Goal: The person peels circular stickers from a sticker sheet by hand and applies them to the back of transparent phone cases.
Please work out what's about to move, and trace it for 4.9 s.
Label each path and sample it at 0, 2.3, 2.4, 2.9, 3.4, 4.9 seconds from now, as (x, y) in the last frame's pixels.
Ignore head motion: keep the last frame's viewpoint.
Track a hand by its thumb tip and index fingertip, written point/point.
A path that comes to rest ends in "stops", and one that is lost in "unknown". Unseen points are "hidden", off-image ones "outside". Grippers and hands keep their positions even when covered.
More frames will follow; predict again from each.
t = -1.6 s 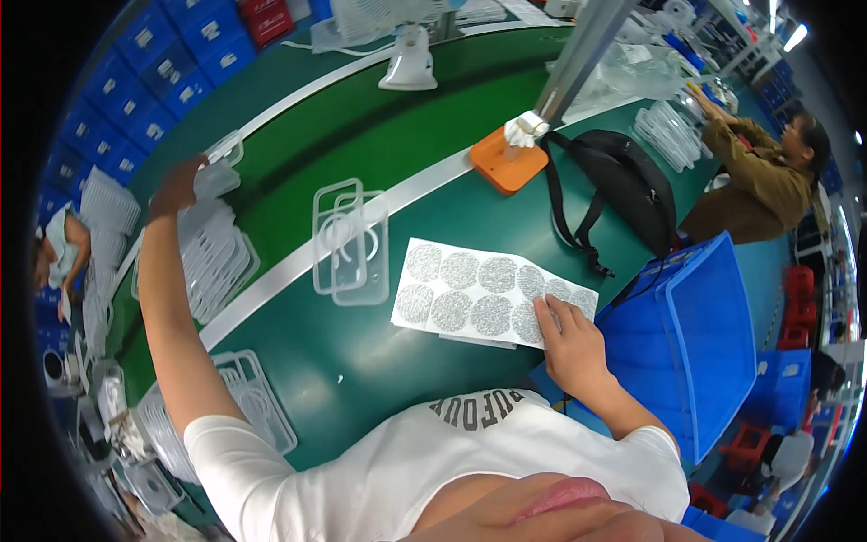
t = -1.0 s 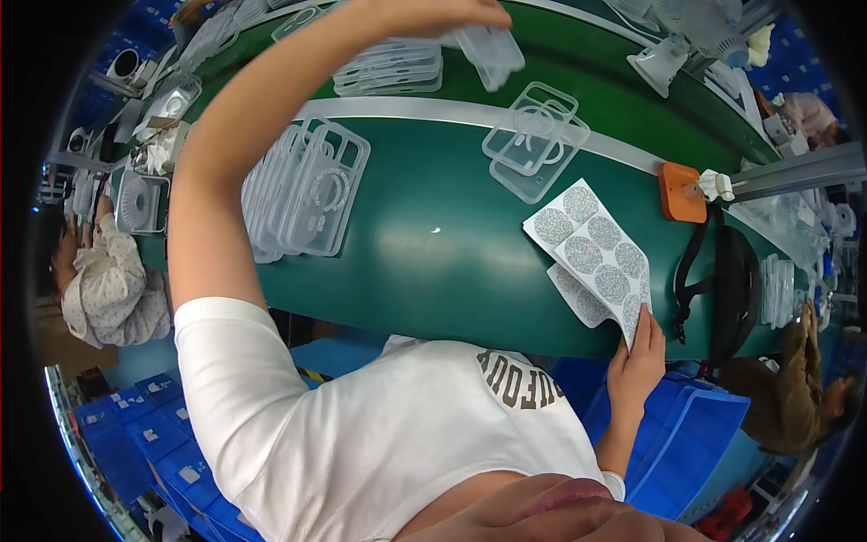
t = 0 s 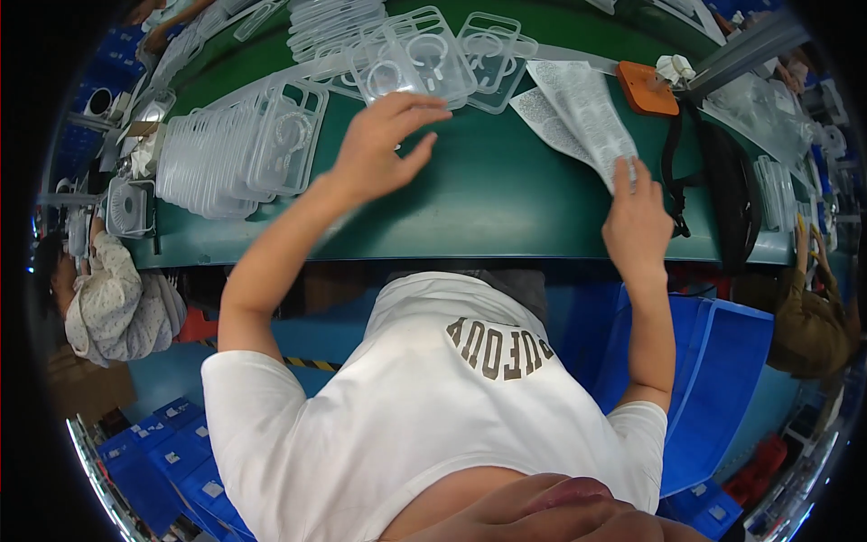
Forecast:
clear phone case with white ring: (387, 81) (387, 201) (414, 210) (441, 163) stops
sheet of round glitter stickers: (589, 119) (555, 181) (556, 182) (547, 172) (538, 167) (545, 166)
stack of glitter sticker sheets: (549, 122) (610, 132) (615, 139) (611, 137) (612, 163) (612, 163)
left hand: (428, 143)/(454, 121) (402, 226)/(413, 208) (423, 275)/(434, 254) (485, 221)/(504, 195) (547, 263)/(562, 224) (543, 239)/(548, 227)
right hand: (627, 203)/(628, 160) (589, 186)/(599, 167) (587, 186)/(597, 169) (594, 186)/(597, 169) (562, 253)/(566, 232) (563, 243)/(561, 230)

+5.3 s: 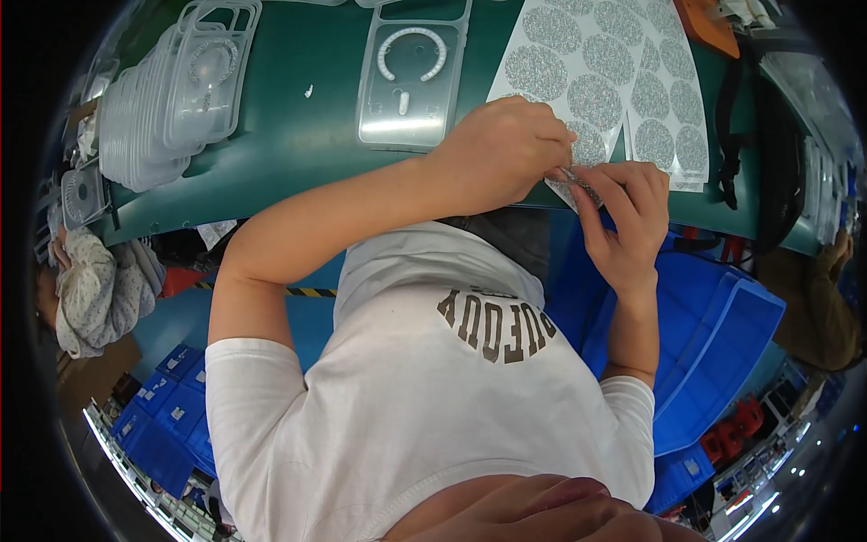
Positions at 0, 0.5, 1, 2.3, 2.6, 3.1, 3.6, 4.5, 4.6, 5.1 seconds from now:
small oval glitter sticker: hidden hidden hidden hidden hidden (565, 204) (551, 214) (529, 208) (530, 208) (521, 202)
left hand: (555, 174)/(560, 164) (553, 175)/(564, 166) (552, 183)/(559, 173) (553, 185)/(559, 171) (557, 196)/(567, 178) (538, 214)/(559, 207) (506, 226)/(532, 213) (491, 217)/(506, 202) (489, 218)/(506, 202) (491, 212)/(499, 198)
right hand: (577, 186)/(580, 172) (592, 192)/(600, 177) (585, 193)/(591, 188) (585, 199)/(589, 194) (599, 234)/(619, 232) (594, 215)/(620, 194) (550, 227)/(558, 210) (553, 207)/(553, 195) (541, 211)/(539, 200) (511, 207)/(523, 186)

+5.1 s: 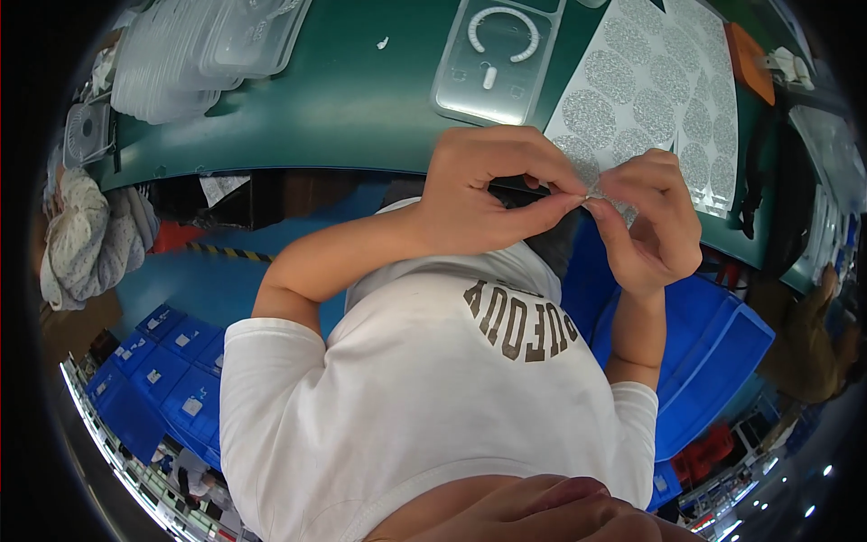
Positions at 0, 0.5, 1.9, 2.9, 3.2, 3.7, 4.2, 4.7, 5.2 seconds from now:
small oval glitter sticker: (591, 198) (557, 173) (510, 99) (512, 99) (510, 101) (511, 103) (511, 102) (511, 101) (509, 92)
left hand: (555, 202)/(573, 190) (526, 186)/(538, 167) (494, 151)/(496, 111) (492, 156)/(505, 111) (490, 155)/(506, 109) (496, 159)/(501, 108) (497, 156)/(507, 111) (500, 158)/(508, 109) (497, 149)/(511, 83)
right hand: (578, 201)/(601, 183) (555, 177)/(562, 145) (518, 100)/(524, 87) (519, 94)/(532, 87) (519, 96)/(528, 85) (519, 96)/(529, 85) (519, 100)/(523, 85) (523, 103)/(525, 65) (535, 70)/(542, 29)

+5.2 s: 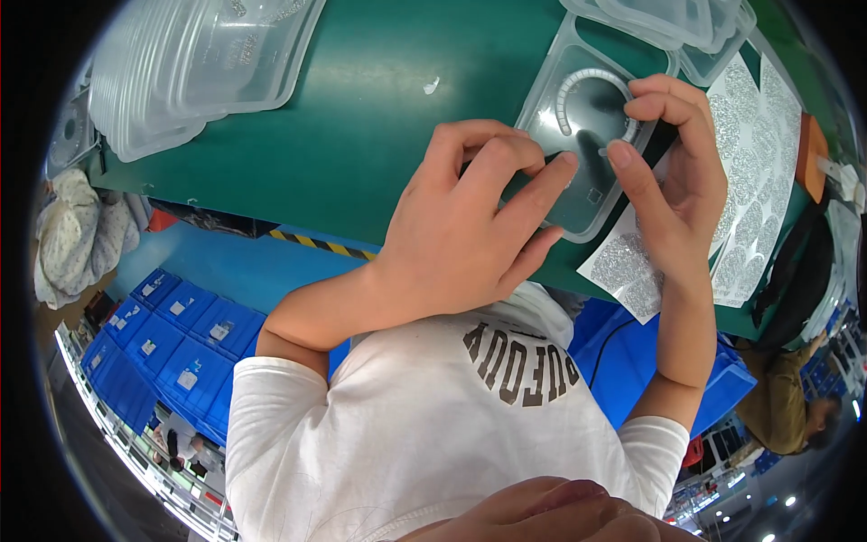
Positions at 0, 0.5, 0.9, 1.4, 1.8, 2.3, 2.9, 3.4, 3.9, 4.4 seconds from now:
sheet of round glitter stickers: (704, 183) (704, 183) (691, 187) (682, 170) (694, 169) (696, 181) (703, 190) (703, 192) (704, 195) (698, 202)
left hand: (539, 230)/(576, 166) (531, 190)/(587, 158) (639, 263)/(681, 254) (626, 246)/(651, 226) (637, 232)/(647, 226) (641, 237)/(645, 233) (638, 249)/(646, 239) (635, 245)/(644, 240) (630, 249)/(637, 245) (627, 263)/(640, 253)
right hand: (605, 149)/(632, 104) (737, 251)/(772, 221) (663, 261)/(678, 252) (648, 247)/(661, 235) (660, 247)/(667, 246) (666, 258)/(674, 262) (663, 258)/(672, 261) (663, 262)/(672, 269) (653, 269)/(665, 275) (617, 314)/(618, 314)

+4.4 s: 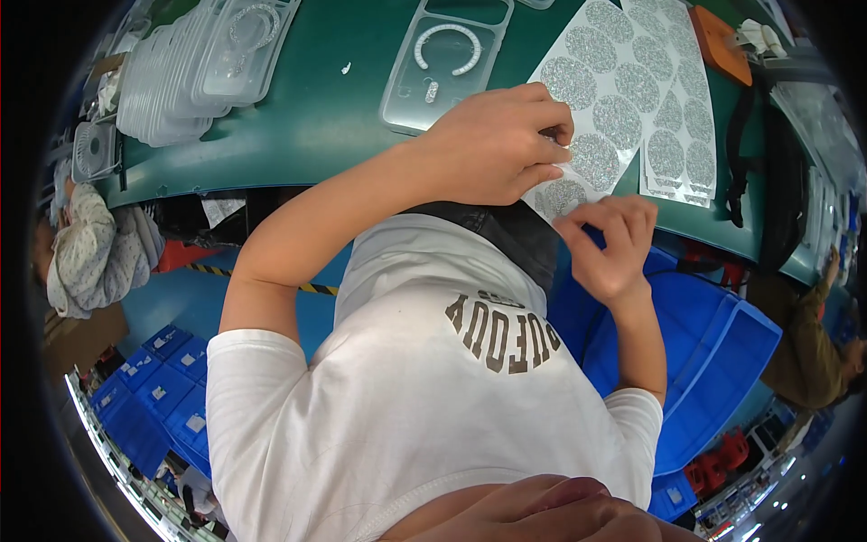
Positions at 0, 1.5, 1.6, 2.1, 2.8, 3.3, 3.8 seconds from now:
clear phone case with white ring: (444, 62) (421, 101) (413, 121) (404, 119) (398, 120) stops
sheet of round glitter stickers: (593, 99) (528, 51) stops
small oval glitter sticker: (431, 92) hidden (382, 147) (378, 148) (372, 149) (372, 148) hidden
curved glitter sticker strip: hidden (494, 64) (442, 92) (412, 108) (407, 108) stops
left hand: (550, 176)/(560, 163) (423, 164)/(420, 103) (402, 191)/(406, 134) (408, 189)/(391, 134) (408, 184)/(389, 131) (405, 185)/(388, 130) (404, 184)/(393, 122)
right hand: (568, 239)/(563, 230) (507, 52)/(509, 45) (450, 81)/(459, 76) (421, 102)/(419, 90) (418, 101)/(413, 89) stops

